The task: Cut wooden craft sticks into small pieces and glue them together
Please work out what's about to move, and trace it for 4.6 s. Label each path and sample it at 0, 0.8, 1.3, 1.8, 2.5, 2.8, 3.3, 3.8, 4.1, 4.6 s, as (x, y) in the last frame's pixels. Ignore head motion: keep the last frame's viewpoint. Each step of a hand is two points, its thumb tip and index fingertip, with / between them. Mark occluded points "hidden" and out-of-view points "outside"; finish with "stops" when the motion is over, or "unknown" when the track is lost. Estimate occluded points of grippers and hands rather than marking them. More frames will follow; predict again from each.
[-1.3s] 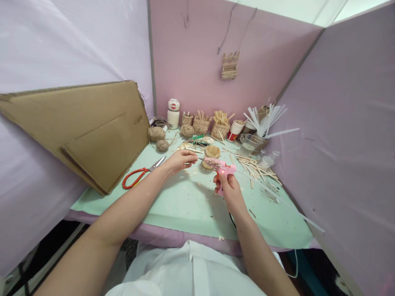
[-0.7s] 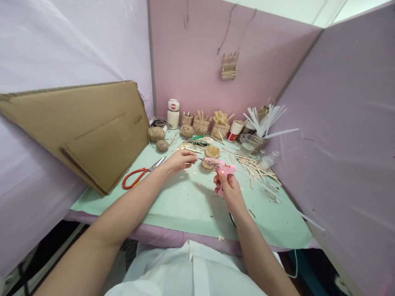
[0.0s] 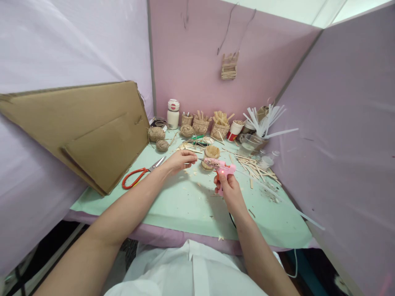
pink hot glue gun: (223, 169) (222, 169) (228, 166) (232, 167) (235, 169) stops
small wooden stick piece: (197, 159) (197, 159) (194, 154) (193, 153) (192, 153) (191, 154) (193, 160) (197, 163) stops
small wooden stick piece: hidden hidden hidden hidden hidden (184, 188) (199, 162) stops
left hand: (200, 158)/(198, 158) (199, 157)/(197, 158) (196, 153)/(194, 153) (195, 152)/(192, 152) (194, 152)/(192, 152) (193, 152)/(191, 152) (196, 158)/(194, 158) (201, 162)/(198, 162) stops
right hand: (220, 171)/(218, 176) (220, 172)/(216, 177) (226, 168)/(221, 173) (229, 157)/(228, 157) (190, 184)/(187, 187) (186, 188)/(183, 191) (200, 160)/(198, 161) stops

